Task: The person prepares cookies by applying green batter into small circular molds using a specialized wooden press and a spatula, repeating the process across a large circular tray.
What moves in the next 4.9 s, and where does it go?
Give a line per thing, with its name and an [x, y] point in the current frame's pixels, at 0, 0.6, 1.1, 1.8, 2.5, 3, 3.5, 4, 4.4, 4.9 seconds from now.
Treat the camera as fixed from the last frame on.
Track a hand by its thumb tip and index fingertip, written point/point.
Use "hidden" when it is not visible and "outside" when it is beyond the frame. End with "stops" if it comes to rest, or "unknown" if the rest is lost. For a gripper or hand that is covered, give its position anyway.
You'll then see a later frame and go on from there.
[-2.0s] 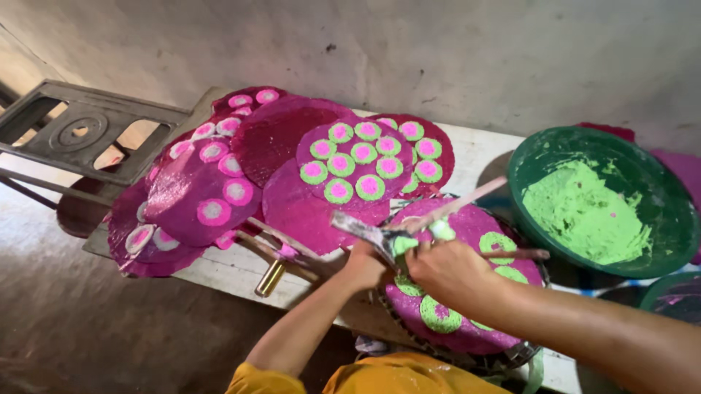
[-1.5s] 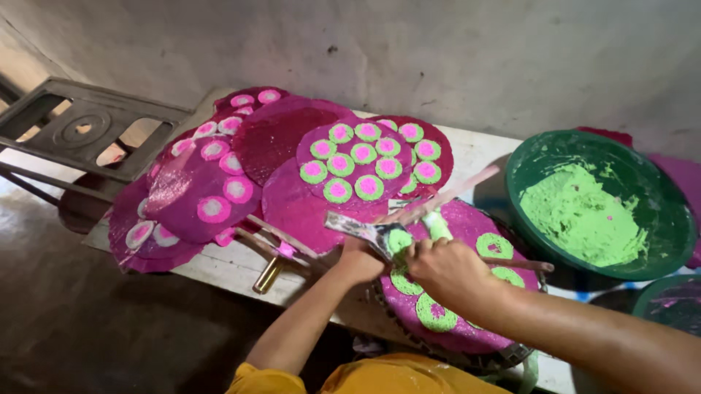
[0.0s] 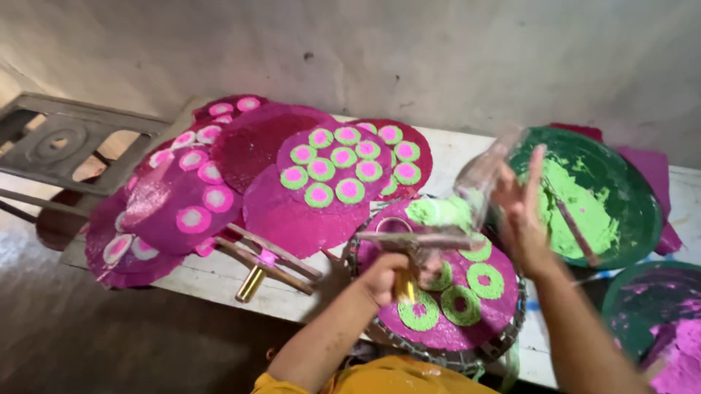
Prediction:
wooden press with green batter: [416, 241] [423, 315] [443, 279] [522, 288] [503, 281] [448, 288] [422, 267] [425, 262] [414, 270] [518, 274]
white ring mold: [394, 230] [394, 230] [394, 230] [394, 230] [397, 271] [397, 285] [397, 285] [397, 285] [397, 285] [403, 283]
left hand: [418, 264]/[437, 258] [419, 316]/[439, 308] [406, 299]/[423, 259] [379, 307]/[356, 280] [404, 310]/[394, 281] [373, 236]/[387, 224] [342, 222]/[359, 220] [356, 220]/[371, 222] [343, 218]/[361, 221] [406, 318]/[407, 257]
right hand: [506, 207]/[533, 157] [461, 340]/[461, 293] [489, 352]/[465, 314] [503, 360]/[506, 317] [507, 352]/[494, 308] [509, 305]/[494, 332] [454, 275]/[469, 312] [451, 272]/[468, 302] [447, 283]/[462, 321] [567, 296]/[527, 303]

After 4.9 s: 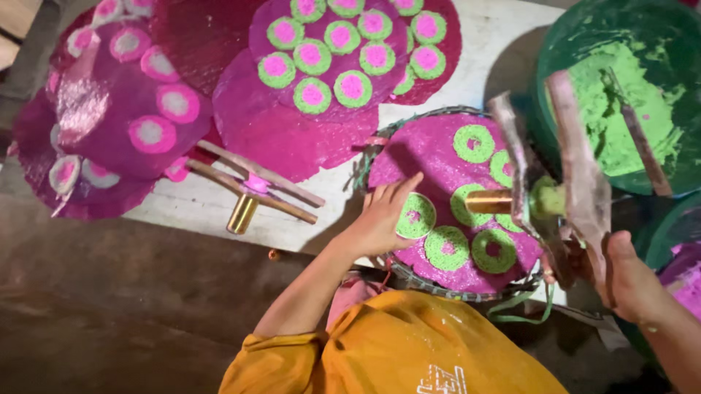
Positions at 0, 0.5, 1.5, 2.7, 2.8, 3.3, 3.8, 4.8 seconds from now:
wooden press with green batter: [553, 195] [613, 216] [454, 156] [555, 123] [574, 128] [654, 203] [641, 211] [485, 176]
white ring mold: [414, 216] [442, 177] [440, 178] [440, 178] [441, 177] [445, 141] [420, 183] [420, 183]
round woven tray with pink liner: [455, 205] [455, 205] [455, 205] [455, 205] [455, 205] [455, 205] [459, 211] [463, 226]
left hand: [413, 244]/[416, 176] [435, 207]/[446, 136] [368, 101]/[386, 111] [453, 167]/[437, 120] [439, 199]/[432, 132] [431, 162]/[422, 88] [374, 165]/[365, 147] [411, 132]/[411, 113]
right hand: [617, 232]/[553, 222] [682, 275]/[569, 253] [488, 166]/[496, 204] [602, 158]/[560, 189] [622, 180]/[558, 189] [680, 267]/[600, 223] [661, 272]/[589, 229] [522, 202]/[492, 230]

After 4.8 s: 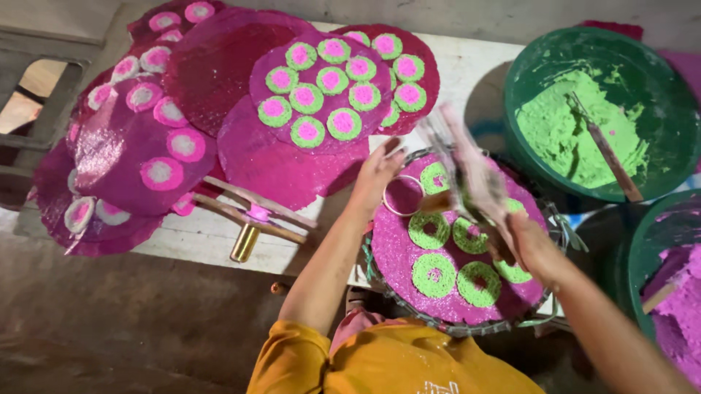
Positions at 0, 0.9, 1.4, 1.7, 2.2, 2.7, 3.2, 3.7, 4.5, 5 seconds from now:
wooden press with green batter: [476, 188] [428, 164] [420, 174] [451, 157] [525, 172] [576, 205] [464, 331] [448, 266] [431, 197] [385, 216]
wooden-handled spatula: [605, 148] [605, 148] [605, 148] [605, 148] [605, 148] [605, 148] [605, 148] [605, 148] [603, 103] [609, 121]
white ring mold: [403, 195] [403, 195] [403, 195] [403, 195] [410, 187] [400, 245] [401, 261] stops
left hand: [402, 151]/[402, 135] [354, 121]/[371, 137] [351, 127]/[368, 144] [374, 116]/[407, 120] [406, 216]/[398, 151] [391, 271]/[390, 207] [483, 360]/[497, 327] [525, 359]/[544, 345] [459, 219]/[454, 222] [411, 236]/[407, 228]
right hand: [514, 208]/[490, 239] [458, 165]/[470, 186] [451, 171]/[455, 197] [493, 162]/[495, 188] [560, 207]/[517, 226] [611, 256]/[553, 238] [530, 377]/[535, 326] outside/[649, 385] [612, 128]/[618, 102] [568, 106]/[564, 108]

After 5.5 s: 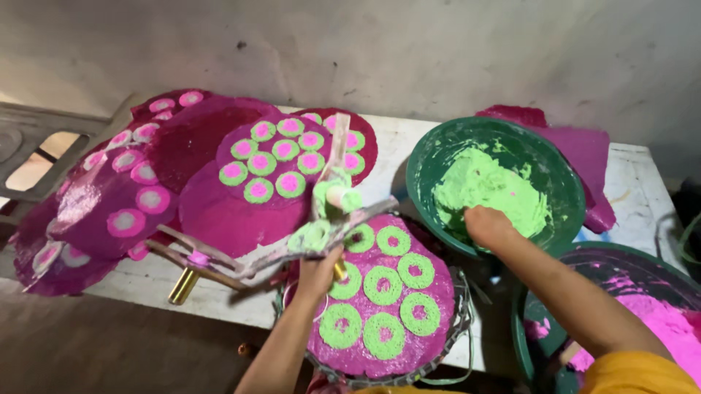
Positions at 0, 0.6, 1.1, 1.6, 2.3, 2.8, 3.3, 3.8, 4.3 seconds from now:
wooden press with green batter: [323, 228] [337, 214] [346, 247] [292, 202] [326, 203] [336, 216] [352, 303] [338, 297] [320, 342]
wooden-handled spatula: [498, 205] [458, 216] [441, 270] [340, 265] [365, 238] [430, 229] [498, 221] stops
left hand: [341, 247]/[340, 247] [350, 213]/[338, 199] [321, 257]/[328, 241] [308, 215]/[287, 183] [329, 215]/[315, 177] [342, 244]/[344, 232] [357, 310]/[375, 293] [346, 322]/[363, 297] [322, 361]/[349, 334]
right hand: [474, 220]/[473, 221] [496, 230]/[482, 221] [379, 290]/[361, 270] [360, 282]/[352, 259] [375, 256]/[371, 235] [451, 193]/[482, 145] [423, 218]/[419, 150] [390, 271]/[399, 188] [330, 372]/[319, 326]

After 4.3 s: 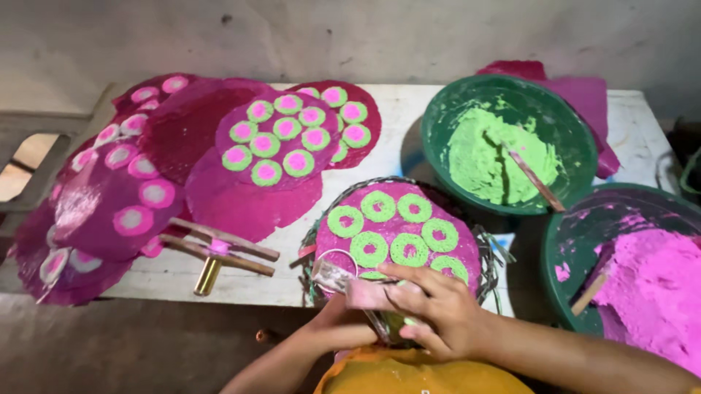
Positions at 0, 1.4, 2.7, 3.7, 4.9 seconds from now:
wooden press with green batter: [383, 306] [549, 230] [497, 223] [293, 248] [457, 201]
round woven tray with pink liner: [396, 257] [392, 268] [370, 233] stops
left hand: [388, 324]/[409, 296] [326, 316]/[339, 297] [292, 301]/[285, 296] [227, 239]/[247, 241] [338, 293]/[314, 239]
right hand: [399, 333]/[386, 289] [489, 275]/[501, 259] [482, 281]/[483, 269] [340, 240]/[374, 261] [504, 233]/[470, 246]

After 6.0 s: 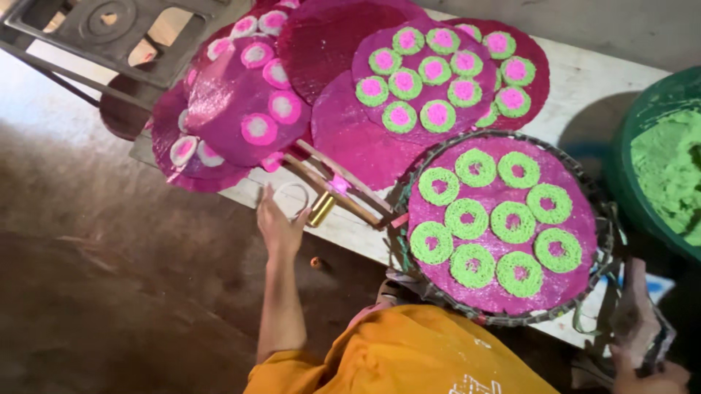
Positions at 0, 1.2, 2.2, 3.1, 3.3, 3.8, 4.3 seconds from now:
wooden press with green batter: [639, 323] [626, 306] stops
wooden press with pink batter: [335, 192] [473, 193] [460, 190] [459, 167] [476, 181] [483, 193] [512, 191]
white ring mold: [290, 201] [298, 186] stops
left hand: [307, 207]/[267, 181] [406, 157]/[444, 114] [379, 116]/[418, 133] [395, 96]/[414, 111] [404, 110]/[424, 122] [424, 126]/[436, 140] [451, 115]/[468, 131]
right hand: [608, 345]/[656, 367] [530, 213]/[489, 253] [502, 200]/[496, 234] [487, 172]/[493, 202] [513, 192]/[516, 229] [519, 205]/[520, 224] [556, 213]/[553, 249]

